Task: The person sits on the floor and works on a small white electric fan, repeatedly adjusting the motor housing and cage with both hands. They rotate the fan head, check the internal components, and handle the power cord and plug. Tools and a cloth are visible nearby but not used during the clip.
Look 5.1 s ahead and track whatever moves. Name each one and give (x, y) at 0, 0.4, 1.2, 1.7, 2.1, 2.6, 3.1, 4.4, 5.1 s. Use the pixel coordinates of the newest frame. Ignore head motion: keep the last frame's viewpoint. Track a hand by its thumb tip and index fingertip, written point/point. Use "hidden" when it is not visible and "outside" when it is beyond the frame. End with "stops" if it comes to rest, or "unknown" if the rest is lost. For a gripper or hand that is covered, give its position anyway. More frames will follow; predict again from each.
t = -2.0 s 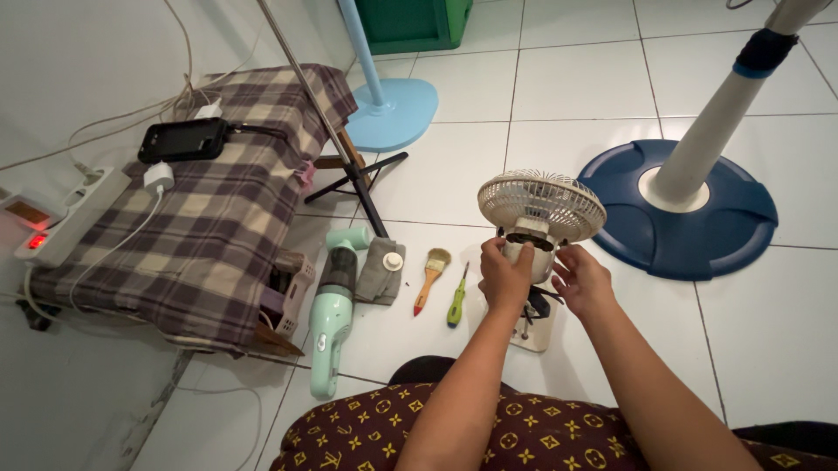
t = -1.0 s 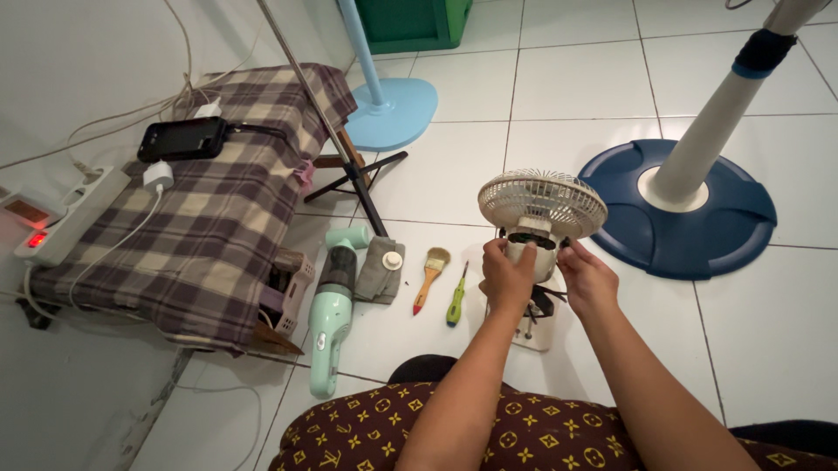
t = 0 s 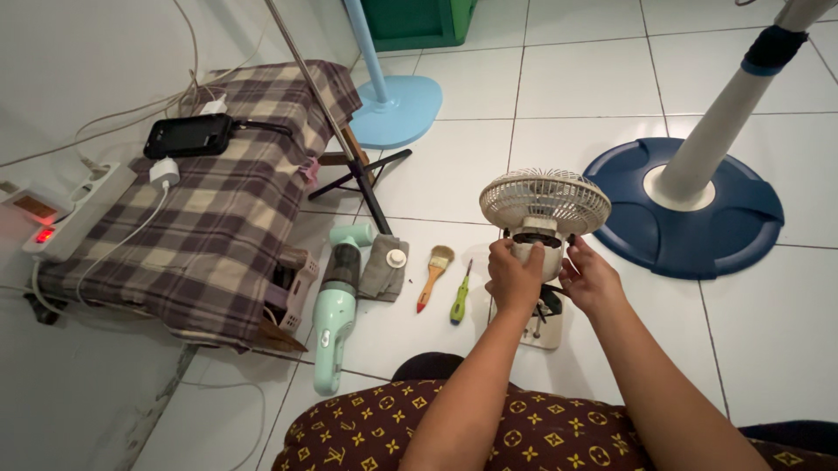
right hand: (573, 249)/(574, 236) (581, 245)/(573, 246) (578, 239)/(574, 243) (579, 246)/(577, 245) (575, 250)/(575, 245) (583, 244)/(576, 243) (579, 245)/(575, 244) (580, 245)/(590, 239) (578, 244)/(588, 237)

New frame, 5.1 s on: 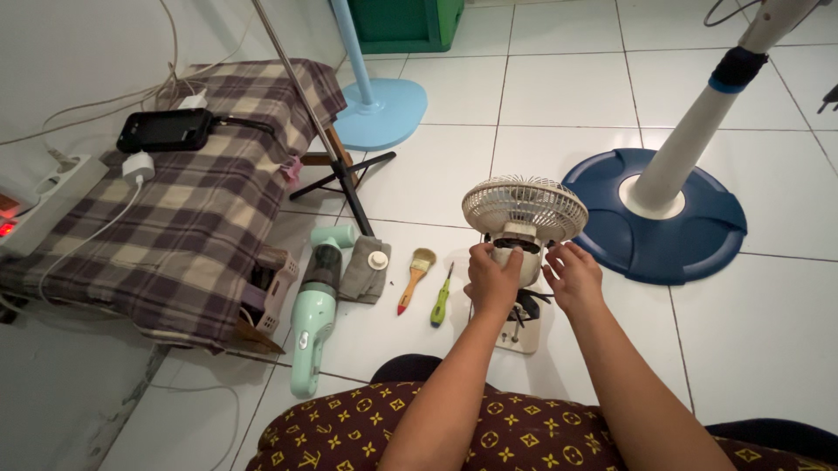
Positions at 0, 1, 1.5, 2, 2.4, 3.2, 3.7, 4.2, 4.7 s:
right hand: (556, 249)/(566, 242) (554, 247)/(557, 242) (553, 247)/(554, 242) (551, 246)/(550, 252) (554, 256)/(563, 247) (561, 247)/(560, 252) (554, 247)/(556, 248) (552, 252)/(562, 249) (559, 246)/(565, 249)

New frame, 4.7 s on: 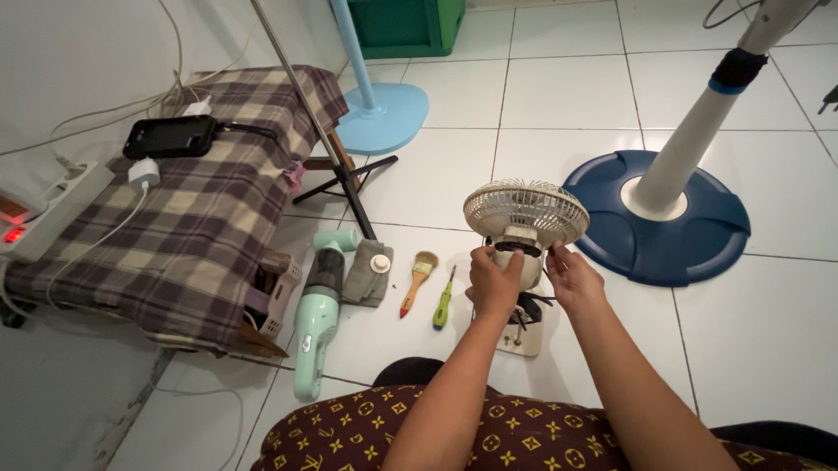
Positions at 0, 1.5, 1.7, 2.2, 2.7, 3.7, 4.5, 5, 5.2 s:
right hand: (560, 248)/(566, 250) (557, 246)/(554, 250) stops

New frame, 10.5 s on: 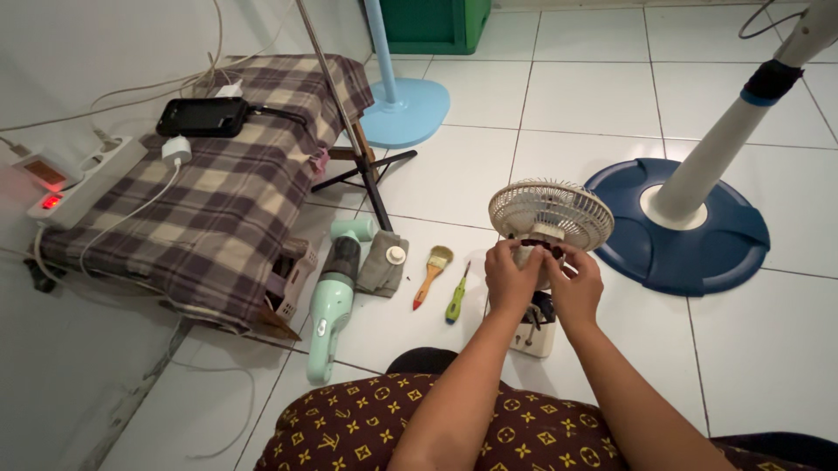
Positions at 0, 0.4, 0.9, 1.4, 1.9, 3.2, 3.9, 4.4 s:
small black screw knob: (557, 253) hidden hidden hidden hidden (443, 277) stops
left hand: (541, 251)/(516, 244) (547, 257)/(531, 250) (549, 254)/(533, 249) (543, 253)/(535, 249) (520, 246)/(515, 245) (483, 244)/(483, 247) (517, 233)/(511, 231) (515, 228)/(510, 234)
right hand: (548, 254)/(559, 245) (544, 255)/(550, 243) (544, 259)/(549, 245) (541, 262)/(546, 244) (532, 265)/(545, 247) stops

